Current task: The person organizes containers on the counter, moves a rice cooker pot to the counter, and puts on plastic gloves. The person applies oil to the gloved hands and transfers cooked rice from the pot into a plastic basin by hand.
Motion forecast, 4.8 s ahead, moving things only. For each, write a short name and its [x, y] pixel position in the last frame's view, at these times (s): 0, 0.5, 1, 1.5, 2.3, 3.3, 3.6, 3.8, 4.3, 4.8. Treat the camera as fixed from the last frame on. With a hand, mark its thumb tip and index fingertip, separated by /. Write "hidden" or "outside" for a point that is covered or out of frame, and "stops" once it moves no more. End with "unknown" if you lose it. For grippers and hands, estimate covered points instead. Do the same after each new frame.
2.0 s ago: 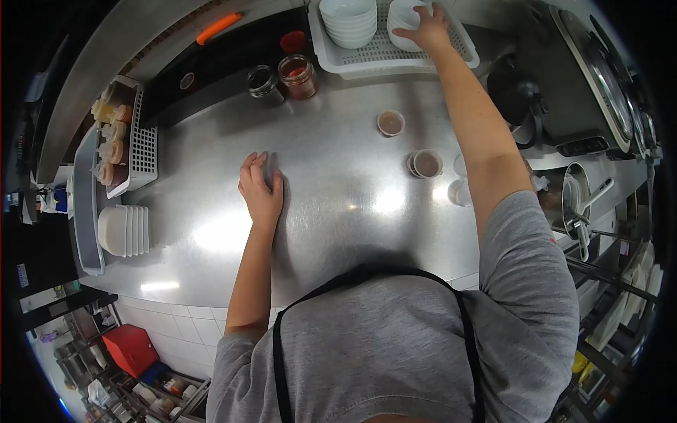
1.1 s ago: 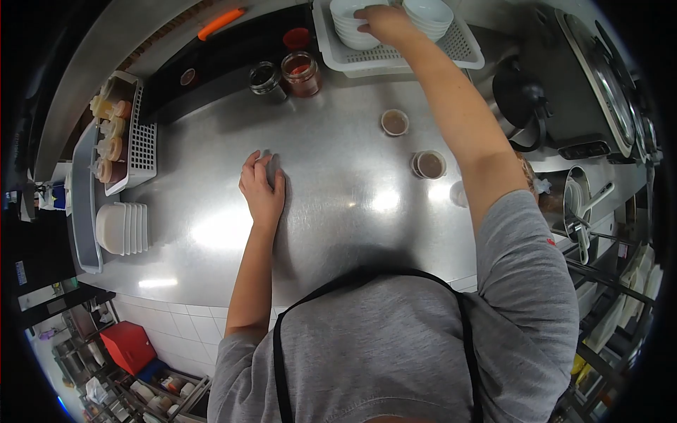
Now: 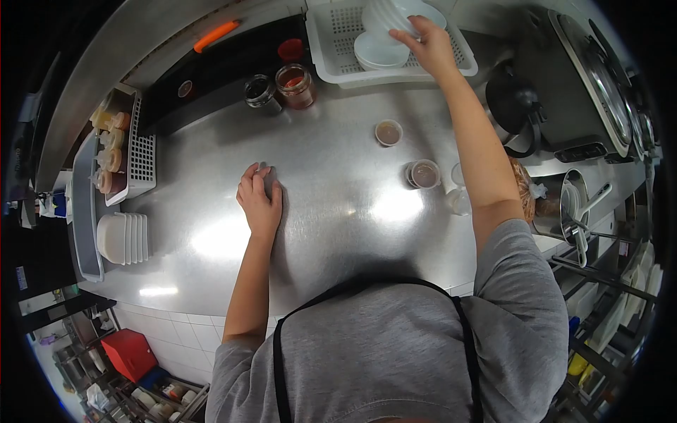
stack of white bowls: [388, 15] [419, 10] [428, 13] stops
short stack of white bowls: [381, 52] [381, 52] [377, 45] outside outside outside outside hidden hidden hidden
steel thermos jug with black handle: [510, 105] [510, 105] [510, 105] [510, 105] [499, 113] [360, 28] [381, 67] [375, 198] [338, 249] [326, 248]
black thermos lid: [521, 98] [521, 98] [521, 98] [521, 99] [521, 99] outside [383, 46] [371, 162] [335, 241] [317, 221]
left hand: [274, 183]/[267, 169] [273, 183]/[267, 169] [274, 184]/[267, 170] [274, 183]/[268, 170] [276, 184]/[270, 170] [275, 184]/[267, 169] [290, 193]/[266, 166] [369, 252]/[359, 203] [371, 244]/[364, 211] [309, 230]/[295, 172]
right hand: [390, 35]/[402, 23] [412, 16]/[427, 3] [370, 72]/[374, 57] [420, 1]/outside [519, 123]/[521, 130] [377, 17]/[398, 28] [418, 85]/[459, 80] [394, 187]/[427, 168] [350, 231]/[379, 220] [344, 232]/[373, 224]

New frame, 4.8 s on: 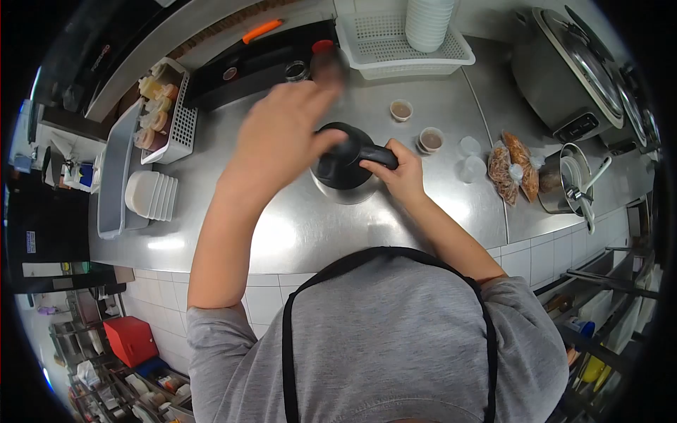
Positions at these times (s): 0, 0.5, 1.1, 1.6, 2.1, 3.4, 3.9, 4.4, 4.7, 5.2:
steel thermos jug with black handle: [345, 167] [346, 169] [342, 162] [341, 167] [230, 182] [176, 194] stops
black thermos lid: [338, 146] [342, 148] [324, 120] [328, 147] [199, 169] [152, 189] stops
clear plastic cup lids: [472, 168] [472, 168] [472, 168] [472, 168] hidden [473, 173] [456, 113] [437, 53] [445, 53] [445, 53]
left hand: [334, 124]/[327, 82] [340, 171]/[363, 126] [327, 121]/[327, 87] [330, 170]/[333, 121] [207, 187]/[191, 152] [412, 123]/[416, 73] [437, 121]/[452, 94] [434, 62]/[427, 52] [432, 63]/[434, 55] [411, 76]/[419, 46]
right hand: [360, 163]/[385, 163] [361, 164]/[386, 164] [363, 162]/[385, 160] [371, 183]/[380, 142] [439, 160]/[455, 125] [469, 182]/[471, 170] [472, 91]/[452, 94] [428, 142]/[433, 141] [428, 144]/[433, 145] [424, 148]/[430, 145]

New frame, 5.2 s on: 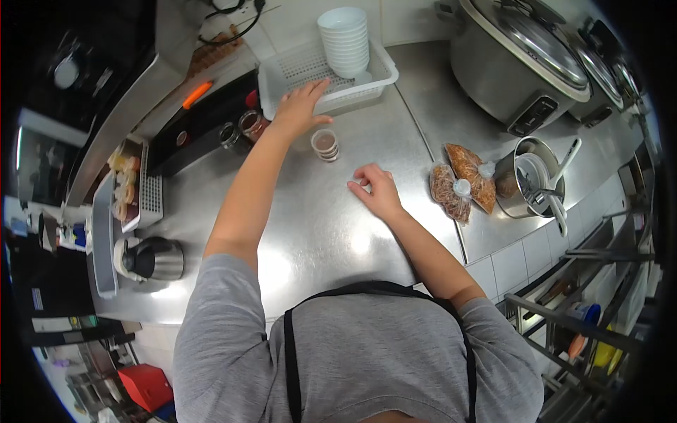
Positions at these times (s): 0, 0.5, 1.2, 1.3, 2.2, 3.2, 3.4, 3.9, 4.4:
stacked small sauce cups: [325, 145] [311, 149] [208, 274] [207, 270] [139, 299] [132, 194] stops
small sauce cup: [329, 155] [273, 210] [213, 276] [212, 273] [147, 301] hidden hidden hidden [106, 226]
grey plastic basin: [104, 238] [104, 238] [104, 238] [104, 238] [113, 246] [106, 269] [107, 268] [109, 260] [105, 252]
left hand: [325, 117]/[328, 82] [251, 308]/[232, 293] [206, 376]/[202, 371] [190, 370]/[187, 365] [102, 292]/[106, 290] [99, 311]/[103, 308] [99, 312]/[103, 308] [98, 305]/[102, 301] [93, 311]/[92, 315]
right hand: [351, 188]/[357, 183] [307, 169]/[297, 138] [216, 284]/[198, 268] [214, 280]/[197, 264] [147, 305]/[135, 297] [131, 198]/[131, 193] [131, 191]/[131, 187] [118, 197]/[117, 190] [117, 271]/[120, 258]

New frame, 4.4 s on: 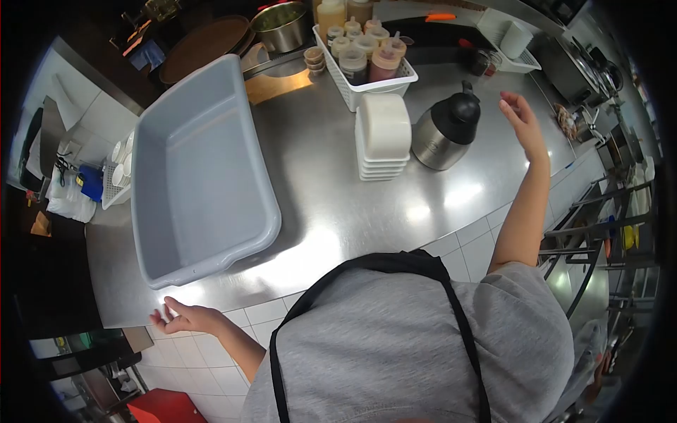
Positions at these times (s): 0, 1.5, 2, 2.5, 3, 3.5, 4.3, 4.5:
steel thermos jug with black handle: [445, 132] [445, 132] [434, 111] [414, 126] [396, 131] stops
black thermos lid: [463, 108] [463, 108] [448, 93] [433, 94] [416, 94] stops
white rectangular container: [381, 174] [434, 223] [504, 167] [480, 139] stops
white rectangular container: [382, 167] [439, 216] [506, 161] [484, 134] stops
white rectangular container: [383, 160] [442, 209] [508, 155] [489, 128] stops
white rectangular container: [384, 151] [450, 201] [509, 147] [494, 122] stops
white rectangular container: [385, 126] [463, 182] [512, 128] [503, 110] stops
left hand: [165, 298]/[153, 312] [473, 233]/[444, 194] [474, 104]/[479, 87] [468, 114]/[474, 108] [475, 101]/[475, 84] outside/[405, 3] [314, 90]/[313, 91] [318, 88]/[313, 90]
right hand: [500, 101]/[500, 91] [485, 172]/[464, 174] [521, 118]/[509, 123] [482, 59]/[477, 52] [397, 51]/[395, 46] [426, 7]/[415, 0] [457, 45]/[462, 48] [457, 43]/[463, 45]

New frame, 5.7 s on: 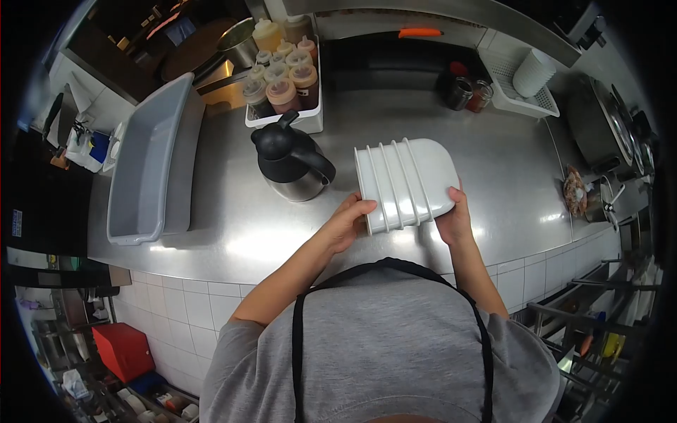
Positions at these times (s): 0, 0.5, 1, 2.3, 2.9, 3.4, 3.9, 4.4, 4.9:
white rectangular container: [366, 191] [384, 88] [360, 52] stops
white rectangular container: [381, 188] [431, 168] [413, 170] [390, 55] stops
white rectangular container: [396, 185] [447, 170] [428, 172] [426, 143] [449, 70] [424, 52] stops
white rectangular container: [411, 182] [459, 171] [442, 172] [444, 148] [494, 126] [484, 120] [463, 112] [456, 110] [468, 57]
white rectangular container: [435, 177] [474, 172] [458, 174] [459, 154] [513, 141] [502, 136] [466, 129] [421, 122] [411, 150]
left hand: [371, 201]/[377, 194] [395, 98]/[373, 91] [424, 61]/[374, 51] [417, 44]/[362, 27] [466, 70]/[442, 61] [473, 71]/[431, 50] [457, 110]/[450, 83] [422, 98]/[423, 104] [398, 129]/[406, 139]
right hand: [451, 188]/[444, 168] [489, 183]/[469, 168] [476, 179]/[457, 168] [480, 159]/[464, 148] [527, 152]/[516, 137] [521, 147]/[506, 131] [478, 115]/[488, 105] [469, 107]/[467, 103] [480, 50]/[485, 44]

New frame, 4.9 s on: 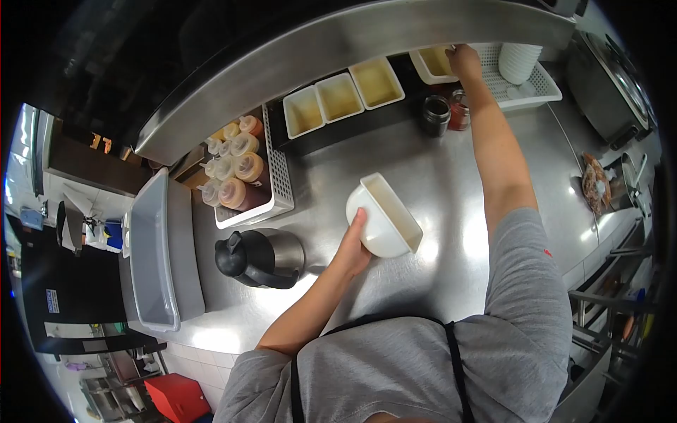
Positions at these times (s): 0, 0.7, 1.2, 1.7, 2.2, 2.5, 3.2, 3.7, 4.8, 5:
white rectangular container: [435, 63] [424, 70] [415, 76] stops
white rectangular container: [383, 217] [378, 229] [355, 191] [455, 184] [461, 187] [474, 85] [440, 70] stops
left hand: [356, 206]/[376, 204] [357, 221]/[373, 215] [320, 194]/[345, 177] [361, 208]/[364, 203] [396, 233]/[384, 204] [396, 234]/[390, 208] [396, 234]/[392, 211] [399, 235]/[398, 214] [411, 228]/[398, 216] [489, 179]/[482, 159]
right hand: [446, 51]/[449, 39] [397, 67]/[393, 60] [366, 169]/[370, 156] [382, 185]/[381, 176] [475, 193]/[471, 166] [502, 87]/[493, 60] [452, 47]/[467, 38] [498, 287]/[509, 272] [510, 317]/[511, 291] [524, 312]/[521, 297]

